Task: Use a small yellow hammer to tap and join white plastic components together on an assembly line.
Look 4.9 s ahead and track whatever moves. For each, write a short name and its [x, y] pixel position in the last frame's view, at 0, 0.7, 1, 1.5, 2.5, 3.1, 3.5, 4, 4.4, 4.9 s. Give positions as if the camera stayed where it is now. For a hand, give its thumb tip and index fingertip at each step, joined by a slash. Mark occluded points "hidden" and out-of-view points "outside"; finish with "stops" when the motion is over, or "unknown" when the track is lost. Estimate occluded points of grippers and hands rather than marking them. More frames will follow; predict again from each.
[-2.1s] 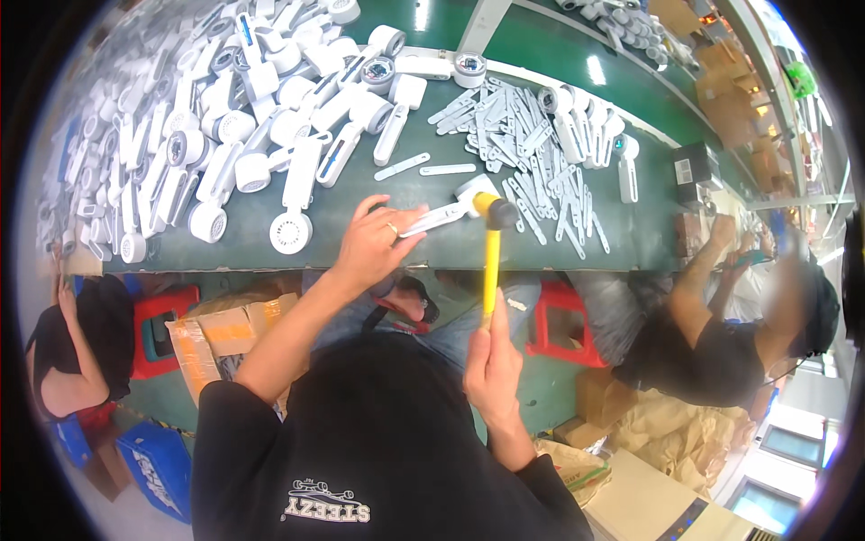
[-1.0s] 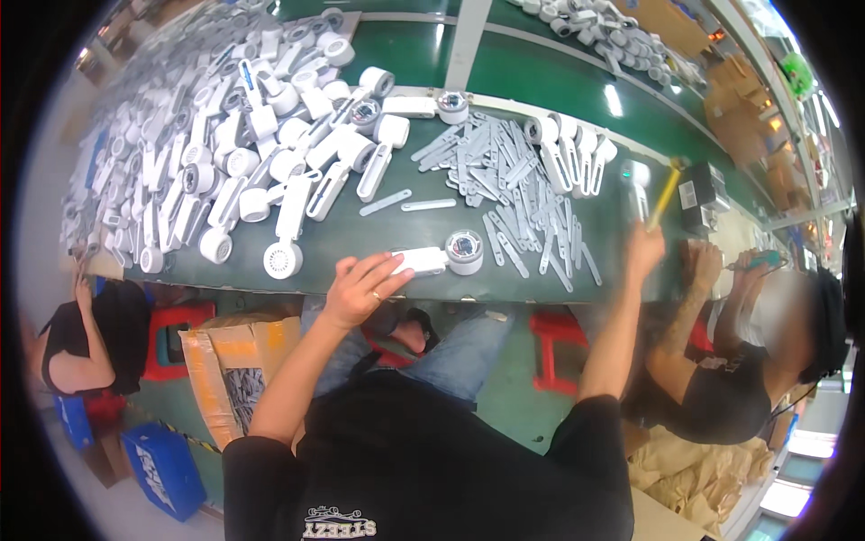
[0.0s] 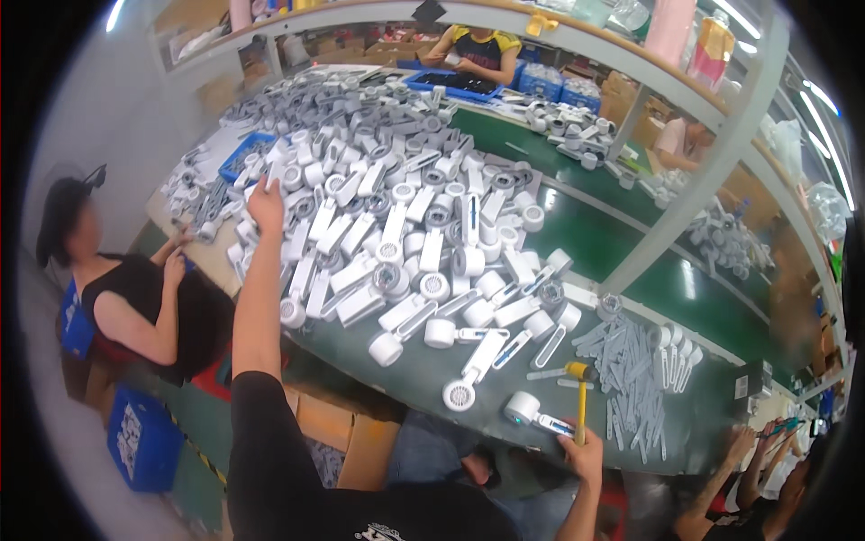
small yellow hammer: [581, 402] [570, 393] [565, 390] [563, 390] [562, 389] [614, 402] [585, 413] [588, 388] [573, 389] [589, 393]
white plastic handheld fan body: [538, 417] [542, 411] [557, 420] [556, 419] [556, 419] [566, 412] [562, 429] [553, 415] [558, 418] [560, 416]
left hand: [278, 182]/[266, 175] [501, 394]/[515, 372] [531, 423]/[549, 409] [534, 417]/[556, 395] [532, 418]/[558, 392] [580, 431]/[600, 418] [559, 421]/[557, 417] [531, 416]/[554, 388] [537, 421]/[547, 410] [538, 419]/[546, 412]
right hand: [559, 438]/[564, 422] [552, 434]/[559, 415] [550, 431]/[556, 413] [549, 432]/[554, 421] [550, 430]/[556, 417] [605, 441]/[608, 436] [562, 448]/[565, 440] [567, 424]/[563, 418] [562, 427]/[558, 422] [561, 423]/[556, 418]

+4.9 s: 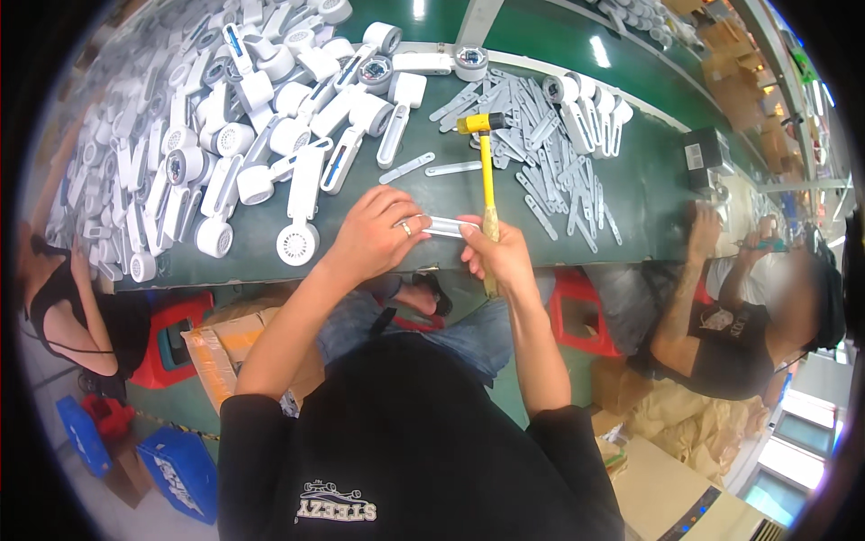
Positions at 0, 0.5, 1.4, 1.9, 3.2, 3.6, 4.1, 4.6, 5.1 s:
small yellow hammer: [487, 179] [506, 192] [508, 270] [521, 257] [640, 155] [633, 163] [492, 185] [463, 174] [565, 186]
white plastic handheld fan body: [435, 226] [435, 224] [444, 221] [473, 221] [473, 217] [275, 209] [77, 171] hidden hidden
white plastic handheld fan body: hidden [631, 163] [631, 163] [631, 163] [631, 156] [576, 157] [436, 207] [417, 203] [415, 207]
left hand: [424, 235]/[428, 222] [421, 232]/[448, 226] [427, 231]/[446, 220] [434, 243]/[448, 226] [430, 241]/[441, 214] [271, 247]/[250, 224] [80, 179]/[75, 185] [130, 153]/[123, 137] [441, 130]/[443, 120]
right hand: [462, 228]/[458, 222] [495, 244]/[492, 222] [506, 329]/[511, 295] [519, 323]/[526, 286] [617, 176]/[631, 189] [596, 210]/[595, 218] [479, 235]/[483, 221] [464, 231]/[468, 216] [515, 210]/[513, 197]

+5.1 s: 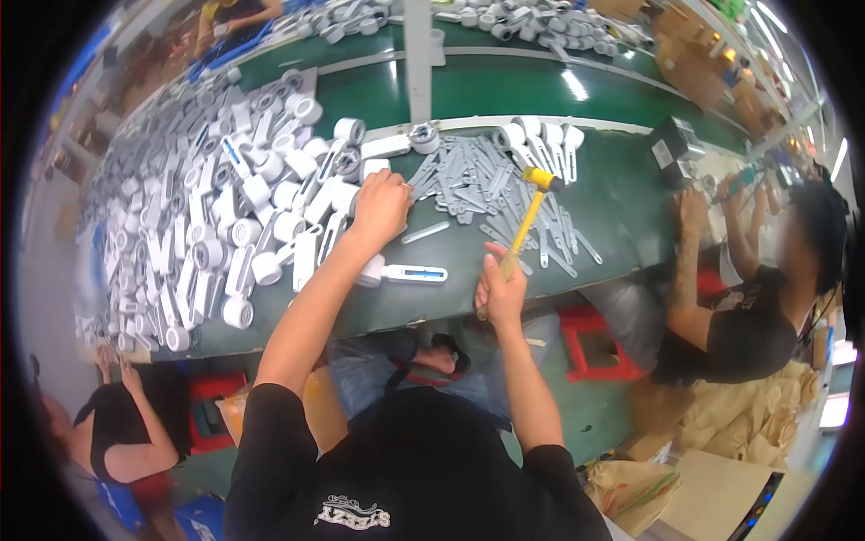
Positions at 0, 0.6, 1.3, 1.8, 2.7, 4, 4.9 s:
small yellow hammer: [527, 225] [473, 226] [435, 226] [427, 225] [437, 230] [454, 229] [446, 223]
white plastic handheld fan body: [401, 273] [380, 268] [403, 272] [421, 274] [420, 270] [413, 272] [411, 271]
gray plastic cover strip: hidden [418, 254] [412, 272] [424, 272] [430, 270] [391, 255] [419, 271]
left hand: [410, 203]/[410, 193] [423, 263]/[419, 266] [395, 288]/[388, 249] [405, 282]/[412, 270] [416, 279]/[424, 266] [368, 269]/[370, 256] [407, 282]/[403, 248]
right hand: [487, 257]/[484, 247] [449, 276]/[448, 259] [436, 274]/[432, 267] [438, 274]/[435, 267] [439, 278]/[444, 263] [444, 281]/[444, 268] [445, 271]/[444, 268]

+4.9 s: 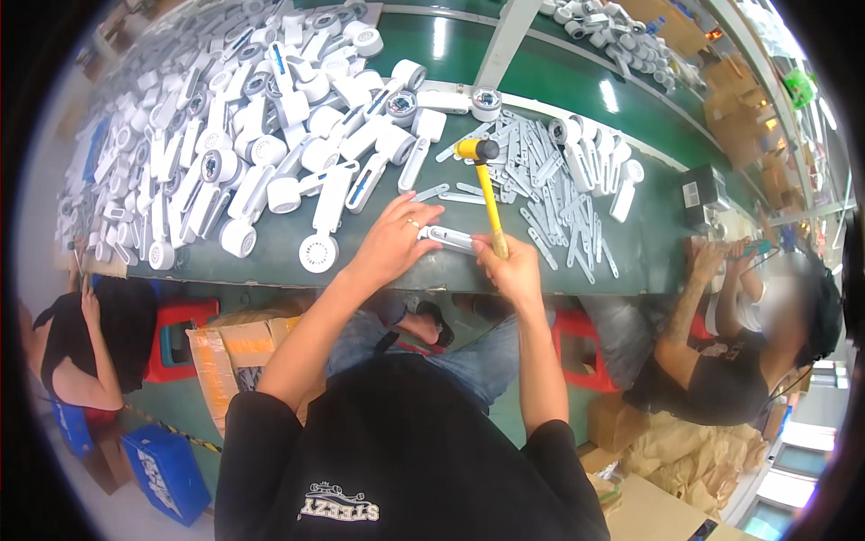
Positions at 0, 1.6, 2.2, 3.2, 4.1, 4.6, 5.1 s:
small yellow hammer: [488, 196] [499, 275] [530, 249] [498, 207] [510, 198] [478, 205] [476, 205]
white plastic handheld fan body: [435, 235] [454, 237] [452, 237] [450, 244] [449, 239] [442, 237] [448, 246]
left hand: [435, 246]/[442, 210] [442, 246]/[460, 239] [445, 248]/[460, 241] [448, 213]/[457, 210] [435, 249]/[444, 209] [438, 246]/[448, 225] [434, 254]/[454, 248]
right hand: [476, 245]/[474, 240] [503, 330]/[514, 299] [497, 293]/[519, 266] [477, 258]/[484, 243] [480, 248]/[479, 248] [476, 251]/[479, 248] [477, 256]/[483, 251]

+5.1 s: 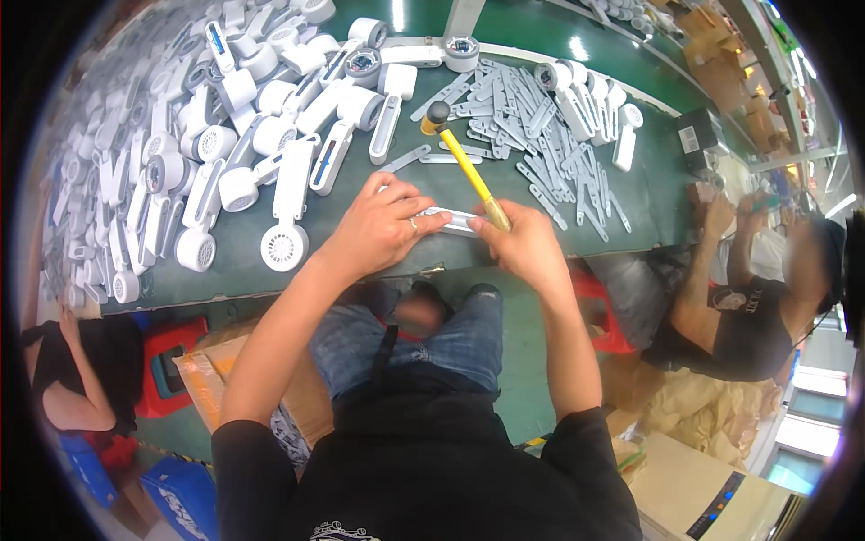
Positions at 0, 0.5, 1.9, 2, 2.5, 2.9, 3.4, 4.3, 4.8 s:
small yellow hammer: [466, 165] [483, 161] [505, 259] [542, 249] [524, 248] [537, 249] [507, 256] [655, 156] [694, 167]
white plastic handheld fan body: [439, 218] [444, 221] [453, 220] [453, 229] [466, 208] [469, 211] [453, 214] [470, 212] [466, 207]
gray plastic cover strip: [453, 220] [459, 220] [463, 221] [469, 245] [459, 236] [450, 228] [439, 219] [450, 219] hidden
left hand: [424, 229]/[447, 218] [435, 232]/[458, 224] [438, 231]/[459, 214] [451, 241]/[467, 229] [427, 242]/[439, 222] [430, 242]/[441, 224] [429, 238]/[405, 168] [427, 239]/[438, 207] [430, 239]/[429, 211]
right hand: [475, 225]/[480, 218] [470, 219]/[468, 220] [522, 313]/[525, 275] [541, 310]/[540, 274] [529, 325]/[537, 280] [517, 323]/[529, 278] [506, 332]/[512, 282] [634, 177]/[636, 187] [657, 201]/[665, 190]

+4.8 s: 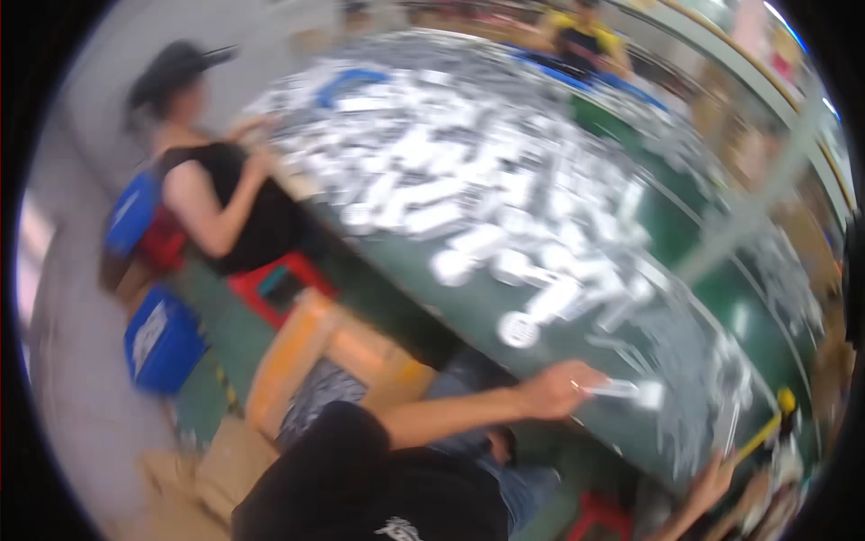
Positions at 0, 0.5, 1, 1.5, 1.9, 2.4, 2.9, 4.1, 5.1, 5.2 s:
small yellow hammer: [760, 436] [646, 371] [648, 378] [647, 384] [643, 387] [628, 377] [625, 354] [633, 360] [699, 338] [742, 329]
white plastic handheld fan body: [622, 391] [444, 320] [380, 247] [392, 143] [383, 82] hidden hidden hidden hidden hidden
white plastic handheld fan body: [730, 417] [605, 374] [599, 379] [598, 379] [593, 380] [592, 373] [596, 371] [606, 374] [604, 368] [603, 366]
left hand: [586, 396]/[601, 379] [422, 353]/[417, 327] [365, 283]/[352, 263] [381, 164]/[369, 149] [411, 100]/[400, 88] [422, 119]/[405, 131] [572, 345]/[563, 342] [587, 365]/[605, 350] [592, 355]/[605, 350] [591, 352]/[604, 347]
right hand: [722, 454]/[732, 448] [629, 406]/[631, 416] [618, 413]/[625, 400] [617, 418]/[623, 405] [611, 422]/[618, 409] [603, 413]/[610, 399] [603, 401]/[608, 387] [607, 402]/[615, 390] [675, 386]/[683, 371] [711, 377]/[717, 365]

